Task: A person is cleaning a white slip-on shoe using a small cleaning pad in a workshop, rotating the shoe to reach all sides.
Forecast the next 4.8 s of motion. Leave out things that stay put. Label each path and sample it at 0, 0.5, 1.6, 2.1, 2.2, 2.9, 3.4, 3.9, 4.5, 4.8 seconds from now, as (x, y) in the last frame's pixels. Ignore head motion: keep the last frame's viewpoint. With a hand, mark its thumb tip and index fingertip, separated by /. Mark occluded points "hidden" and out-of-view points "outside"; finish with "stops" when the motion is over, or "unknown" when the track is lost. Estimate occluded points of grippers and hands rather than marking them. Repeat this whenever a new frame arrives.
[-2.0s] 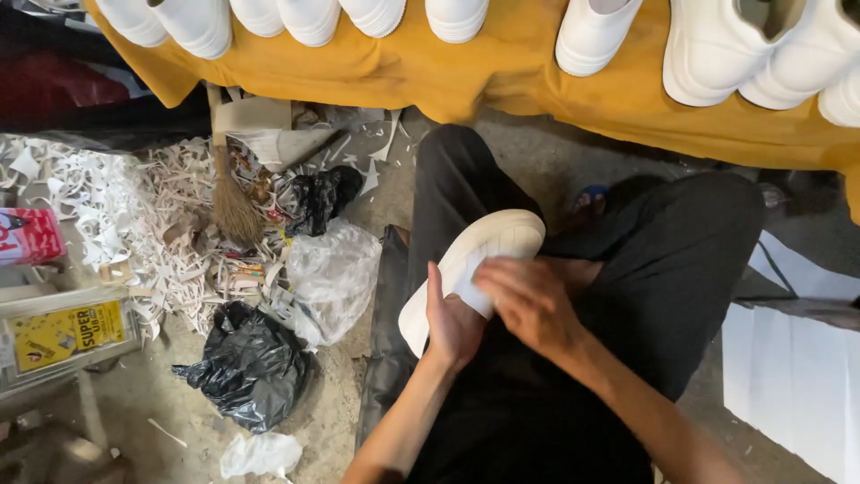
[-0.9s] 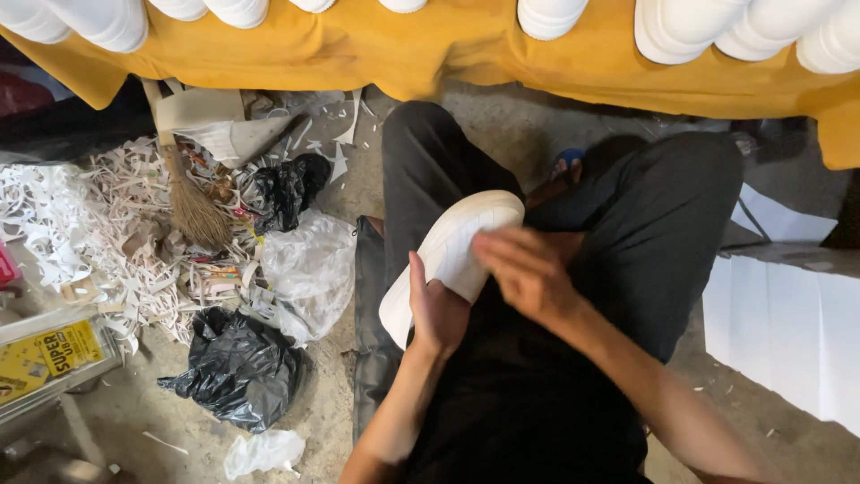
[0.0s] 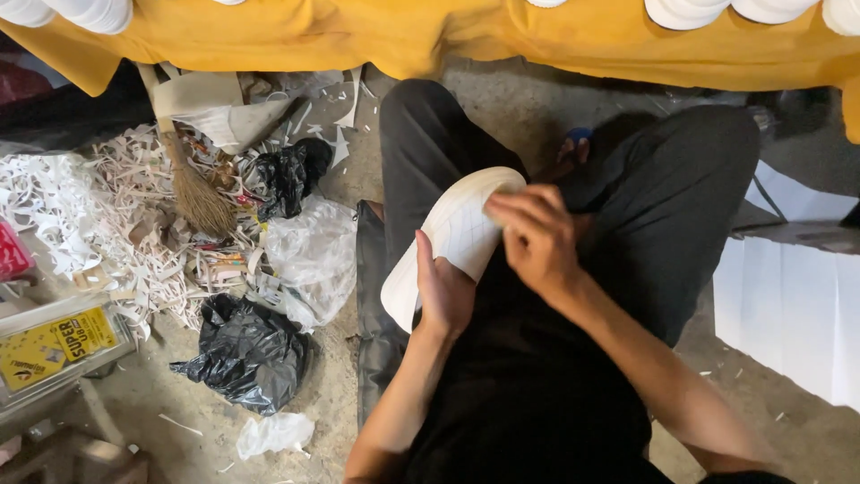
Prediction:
white slip-on shoe: (449, 239) (447, 238) (448, 241) (450, 247) (449, 245) (449, 244) (447, 242) (446, 230) (437, 220) (436, 222)
folded tan cleaning pad: (497, 212) (500, 204) (497, 203) (492, 211) (500, 197) (471, 232) (450, 257) (461, 231) (450, 240) (442, 245)
left hand: (407, 218)/(473, 225) (411, 212)/(471, 220) (409, 212)/(471, 218) (421, 211)/(484, 225) (423, 209)/(484, 222) (416, 222)/(468, 229) (414, 244)/(474, 244) (376, 212)/(448, 191) (368, 203)/(437, 185) (361, 204)/(438, 185)
right hand: (506, 210)/(486, 208) (512, 206)/(491, 202) (494, 221)/(476, 218) (504, 211)/(482, 214) (503, 212)/(482, 213) (465, 240)/(445, 250) (457, 270)/(433, 279) (475, 250)/(446, 245) (457, 257)/(431, 255) (449, 260)/(425, 262)

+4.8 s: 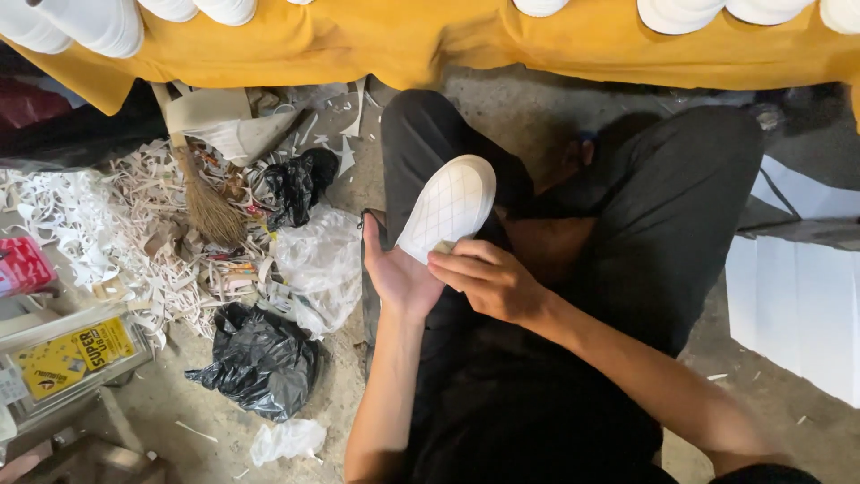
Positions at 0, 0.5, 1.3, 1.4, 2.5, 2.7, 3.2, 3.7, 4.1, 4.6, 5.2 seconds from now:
white slip-on shoe: (437, 229) (437, 229) (437, 227) (436, 227) (444, 240) (446, 244) (447, 252) (451, 279) (456, 303) (456, 311) (480, 285)
folded tan cleaning pad: (443, 251) (463, 215) (462, 219) (475, 197) (469, 215) (468, 218) (474, 230) (657, 255) (504, 307) (577, 265) (591, 320)
left hand: (363, 212)/(438, 192) (373, 212)/(436, 191) (372, 207)/(437, 192) (372, 209)/(436, 194) (402, 208)/(463, 215) (424, 220)/(477, 212) (437, 238)/(490, 225) (508, 370)/(484, 281) (534, 423)/(512, 292) (521, 434)/(506, 301) (389, 311)/(457, 261)
right hand: (450, 266)/(427, 268) (471, 234)/(446, 229) (476, 227)/(453, 225) (481, 214)/(462, 213) (482, 221)/(456, 222) (478, 233)/(450, 227) (484, 237)/(462, 236) (648, 262)/(658, 240) (544, 338)/(514, 312) (564, 286)/(542, 284) (587, 313)/(591, 312)

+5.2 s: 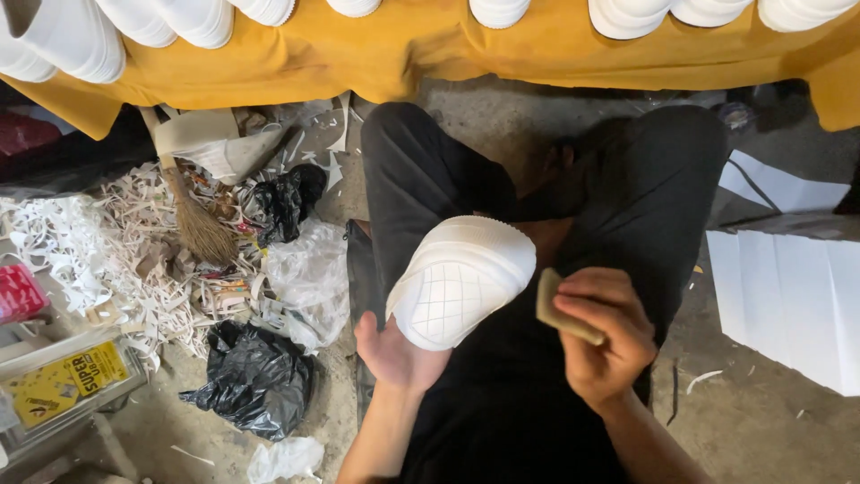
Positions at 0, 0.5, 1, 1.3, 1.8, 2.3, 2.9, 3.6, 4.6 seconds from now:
white slip-on shoe: (457, 282) (483, 295) (470, 311) (469, 329) hidden hidden (446, 313) (443, 326) (468, 319)
folded tan cleaning pad: (562, 309) (568, 331) (602, 330) (624, 339) (634, 368) (476, 399) (659, 344) (586, 316) (620, 358)
left hand: (368, 312)/(434, 261) (403, 337)/(469, 283) (458, 416)/(461, 330) (484, 441)/(462, 351) unknown
right hand: (558, 303)/(561, 301) (552, 329)/(564, 312) (583, 321)/(590, 305) (601, 327)/(613, 320) (612, 351)/(615, 337) (499, 379)/(486, 403) (659, 361)/(630, 328) (571, 314)/(581, 290) (603, 339)/(604, 325)

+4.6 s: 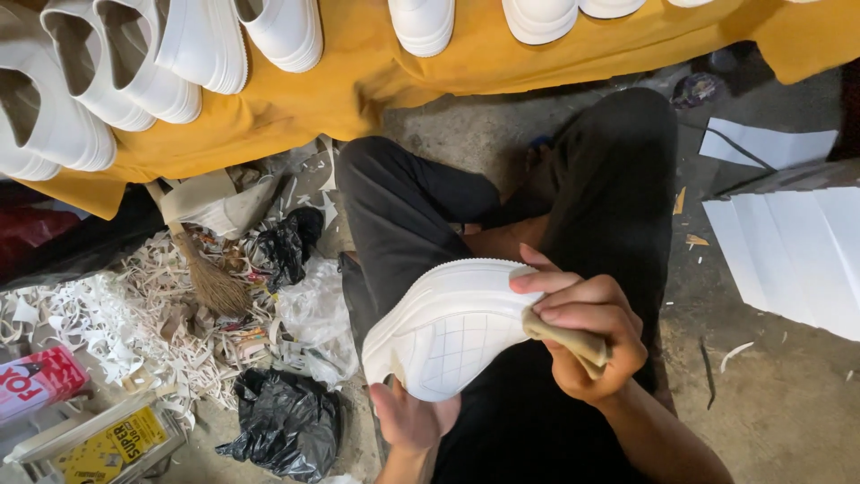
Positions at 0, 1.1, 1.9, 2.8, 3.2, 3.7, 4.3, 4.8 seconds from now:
white slip-on shoe: (449, 327) (453, 322) (438, 331) (437, 324) (441, 322) (440, 332) (449, 298) (407, 299)
folded tan cleaning pad: (567, 339) (643, 288) (574, 328) (562, 318) (584, 303) (568, 348) (465, 389) (573, 186)
left hand: (370, 386)/(416, 314) (354, 374)/(414, 305) (385, 407)/(408, 325) (369, 388)/(407, 310) (367, 382)/(410, 306) (372, 391)/(421, 309) (385, 361)/(451, 290) (448, 300)/(456, 281)
right hand: (548, 323)/(550, 311) (639, 302)/(619, 275) (542, 326)/(541, 309) (527, 317)/(537, 309) (555, 304)/(557, 291) (529, 334)/(541, 319) (471, 366)/(460, 345) (543, 185)/(555, 167)

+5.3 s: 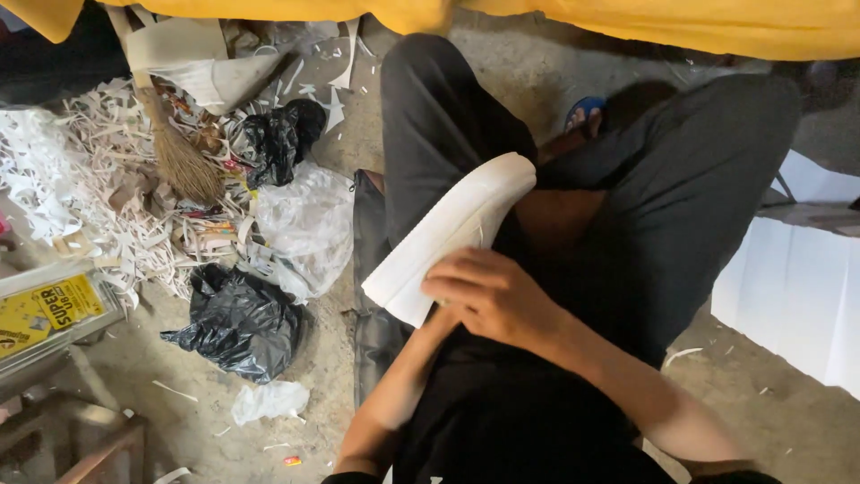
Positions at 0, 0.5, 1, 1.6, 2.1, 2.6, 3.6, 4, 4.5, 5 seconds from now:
white slip-on shoe: (446, 237) (439, 240) (449, 233) (449, 230) (447, 242) (499, 352) (464, 315) (458, 337) (460, 349) (482, 362)
folded tan cleaning pad: hidden hidden hidden hidden (586, 184) (583, 260) hidden hidden hidden (641, 239)
left hand: (513, 268)/(487, 284) (513, 267)/(492, 276) (510, 269)/(492, 269) (506, 276)/(495, 266) (528, 303)/(506, 243) (420, 406)/(453, 402) (465, 353)/(505, 268) (473, 372)/(490, 323) (472, 388)/(497, 337) (439, 426)/(484, 377)
right hand: (446, 275)/(431, 279) (467, 228)/(452, 227) (446, 274)/(436, 281) (437, 277)/(427, 289) (569, 186)/(556, 181) (575, 267)/(569, 241) (494, 322)/(468, 309) (513, 302)/(487, 288) (520, 310)/(496, 295) (637, 247)/(622, 234)

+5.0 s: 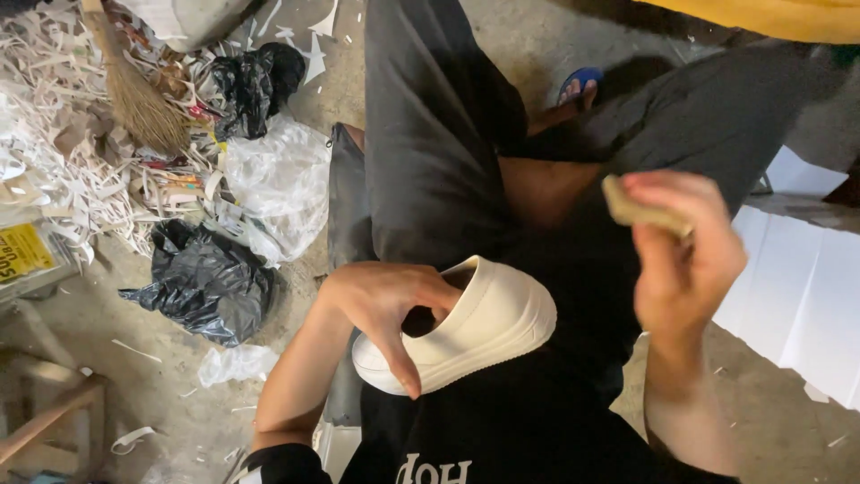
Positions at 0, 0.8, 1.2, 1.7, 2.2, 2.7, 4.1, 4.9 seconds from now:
white slip-on shoe: (460, 331) (462, 322) (468, 339) (443, 319) (448, 324) (454, 298) (434, 240) (457, 225)
folded tan cleaning pad: (641, 210) (535, 239) (603, 211) (530, 287) (525, 345) (528, 358) hidden hidden
left hand: (410, 396)/(461, 347) (447, 385)/(464, 321) (425, 405)/(487, 343) (524, 348)/(513, 293) (524, 357)/(515, 315) (513, 335)/(504, 298) (401, 321)/(380, 286) (432, 326)/(407, 290)
right hand: (636, 218)/(621, 203) (549, 293)/(514, 284) (599, 215)/(603, 187) (525, 295)/(516, 276) (523, 338)/(497, 309) (519, 347)/(498, 322) (475, 255)/(437, 228) (467, 321)/(419, 295)

